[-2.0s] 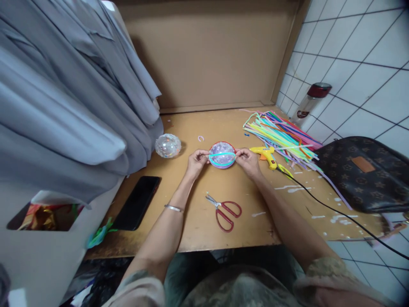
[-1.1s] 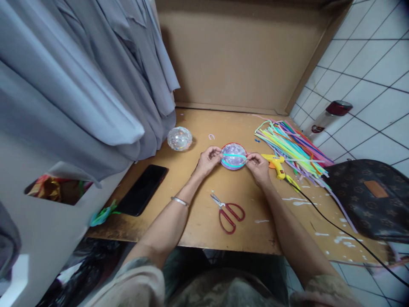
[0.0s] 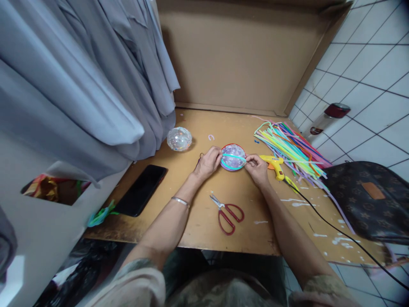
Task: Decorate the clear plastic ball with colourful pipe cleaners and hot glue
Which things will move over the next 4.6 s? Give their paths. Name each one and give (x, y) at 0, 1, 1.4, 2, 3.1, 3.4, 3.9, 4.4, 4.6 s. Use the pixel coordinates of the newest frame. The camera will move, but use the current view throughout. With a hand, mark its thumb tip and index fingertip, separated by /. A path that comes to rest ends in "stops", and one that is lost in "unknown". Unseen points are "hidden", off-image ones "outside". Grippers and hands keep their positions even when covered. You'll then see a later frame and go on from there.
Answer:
left hand: (221, 156)/(223, 157) (220, 152)/(222, 152) (220, 152)/(222, 151) (219, 152)/(219, 151) (217, 149)/(221, 149) (229, 158)/(221, 148) (232, 161)/(220, 151) stops
right hand: (241, 162)/(246, 162) (241, 163)/(244, 163) (242, 162)/(244, 163) (240, 163)/(247, 160) (238, 162)/(244, 161) (239, 163)/(241, 161) (237, 165)/(239, 162) stops

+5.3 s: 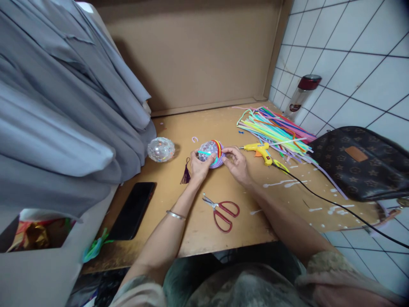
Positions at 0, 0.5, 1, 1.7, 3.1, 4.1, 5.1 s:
clear plastic ball wrapped with colourful pipe cleaners: (211, 154) (204, 150) (202, 148) (204, 150) (204, 150) (204, 150) hidden
yellow hot glue gun: (261, 150) (259, 148) (255, 138) (232, 146) (229, 147) (229, 147) (254, 154)
left hand: (214, 155)/(201, 151) (205, 151)/(193, 149) (201, 147)/(192, 150) stops
right hand: (222, 158)/(221, 153) (254, 149)/(263, 147) (252, 146)/(260, 142) (233, 153)/(238, 148) (232, 152)/(235, 149) (232, 152)/(236, 149) (229, 158)/(229, 142)

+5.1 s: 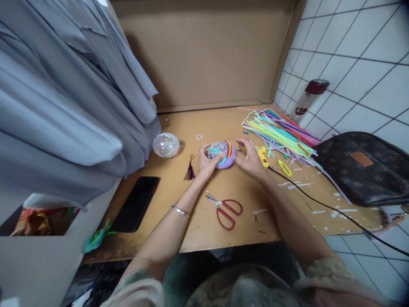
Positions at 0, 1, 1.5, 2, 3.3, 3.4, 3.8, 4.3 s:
right hand: (234, 157)/(235, 142) (226, 163)/(225, 149) (226, 162)/(226, 149) (227, 161)/(227, 148) (227, 161)/(229, 148) (229, 160)/(229, 148) stops

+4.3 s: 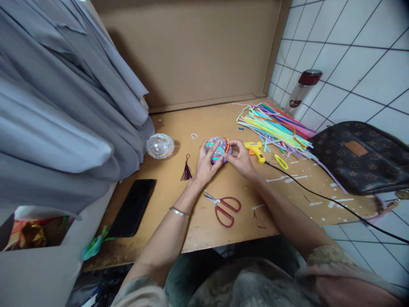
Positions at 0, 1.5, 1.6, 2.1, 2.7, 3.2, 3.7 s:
left hand: (223, 158)/(218, 142) (206, 148)/(210, 142) (205, 148)/(209, 143) (206, 148)/(205, 146) (206, 148)/(205, 148) stops

